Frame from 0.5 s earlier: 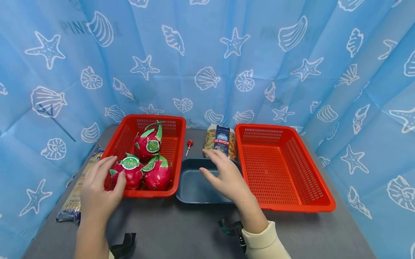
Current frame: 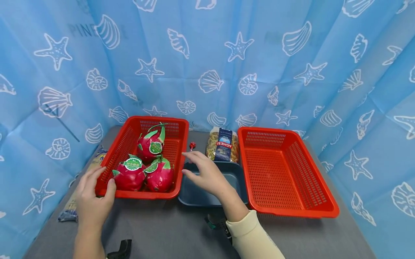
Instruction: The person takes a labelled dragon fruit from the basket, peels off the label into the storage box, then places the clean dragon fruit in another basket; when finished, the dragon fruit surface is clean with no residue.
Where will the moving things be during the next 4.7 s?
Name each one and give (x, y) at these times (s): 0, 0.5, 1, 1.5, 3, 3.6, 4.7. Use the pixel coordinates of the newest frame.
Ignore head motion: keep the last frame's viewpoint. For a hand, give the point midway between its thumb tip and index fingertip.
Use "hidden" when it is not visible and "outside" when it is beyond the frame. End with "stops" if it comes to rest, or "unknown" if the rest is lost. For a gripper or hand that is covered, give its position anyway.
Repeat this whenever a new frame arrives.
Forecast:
pink dragon fruit: (160, 176) (160, 176) (159, 177) (158, 177) (154, 164) (176, 179) (218, 246)
round green and white label: (152, 166) (152, 166) (152, 167) (152, 167) (153, 150) (179, 163) (223, 233)
left hand: (113, 174) (107, 178) (107, 179) (108, 179) (110, 180) (108, 179) (156, 195)
right hand: (186, 163) (171, 165) (168, 171) (168, 172) (169, 162) (195, 182) (230, 256)

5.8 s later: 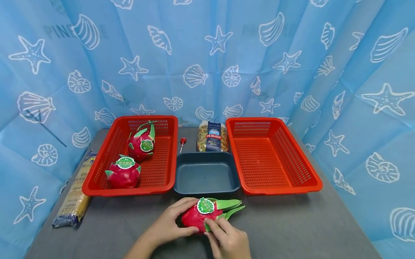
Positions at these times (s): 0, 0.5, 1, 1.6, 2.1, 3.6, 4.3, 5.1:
pink dragon fruit: (203, 215) (203, 217) (201, 219) (201, 218) (201, 218) (192, 218) stops
round green and white label: (206, 206) (205, 207) (205, 209) (205, 210) (204, 209) (185, 162) (183, 177) (182, 186)
left hand: (204, 215) (203, 215) (202, 216) (202, 216) (202, 215) (191, 214) stops
right hand: (208, 227) (219, 206) (208, 197) (205, 201) (207, 200) (193, 156) (191, 171) (192, 168)

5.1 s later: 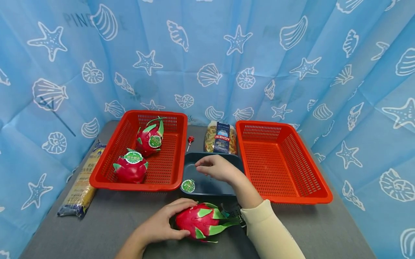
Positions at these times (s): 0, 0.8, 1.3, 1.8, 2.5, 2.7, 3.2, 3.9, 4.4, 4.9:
pink dragon fruit: (199, 221) (200, 221) (199, 222) (199, 222) (199, 220) (200, 218) (214, 200) (257, 174) (277, 178) (284, 184)
left hand: (198, 218) (201, 219) (202, 221) (203, 221) (202, 216) (202, 214) (216, 199) (261, 174) (283, 177) (289, 182)
right hand: (200, 168) (249, 171) (296, 175) (327, 185) (333, 188) (334, 189) (335, 194) stops

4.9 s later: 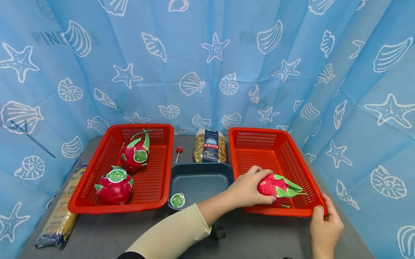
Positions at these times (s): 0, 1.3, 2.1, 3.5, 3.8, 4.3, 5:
pink dragon fruit: (275, 188) (264, 192) (259, 192) stops
left hand: (278, 187) (271, 193) (206, 188) (81, 197) stops
right hand: (327, 198) (327, 199) (327, 199) (327, 199) (328, 201) (302, 179) (205, 167)

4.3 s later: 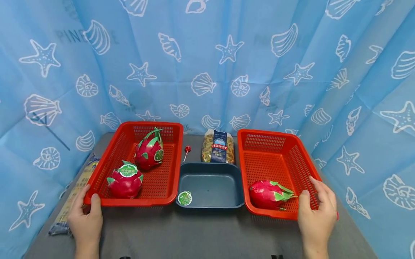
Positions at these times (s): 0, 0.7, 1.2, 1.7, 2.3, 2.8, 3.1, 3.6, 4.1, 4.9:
pink dragon fruit: (149, 153) (149, 153) (149, 153) (149, 153) (149, 153) (147, 152) (142, 151) stops
right hand: (312, 183) (215, 166) (177, 160) (161, 150) (162, 139) (163, 138) (158, 139) (160, 139) (155, 145) (154, 145)

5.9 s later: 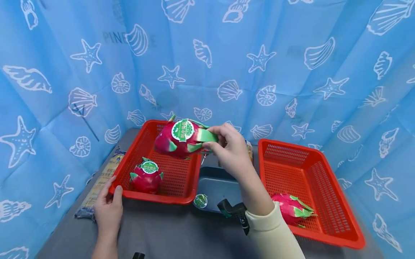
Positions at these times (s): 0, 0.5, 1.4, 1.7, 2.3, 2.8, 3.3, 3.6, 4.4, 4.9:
pink dragon fruit: (180, 138) (207, 175) (214, 240) (213, 235) (212, 234) stops
left hand: (120, 180) (120, 180) (120, 180) (121, 180) (116, 188) (194, 213) (218, 228) (217, 225) (216, 230) (215, 230)
right hand: (208, 138) (239, 178) (241, 245) (238, 241) (237, 241) (237, 241) (237, 240) (237, 238) (228, 221) (227, 221)

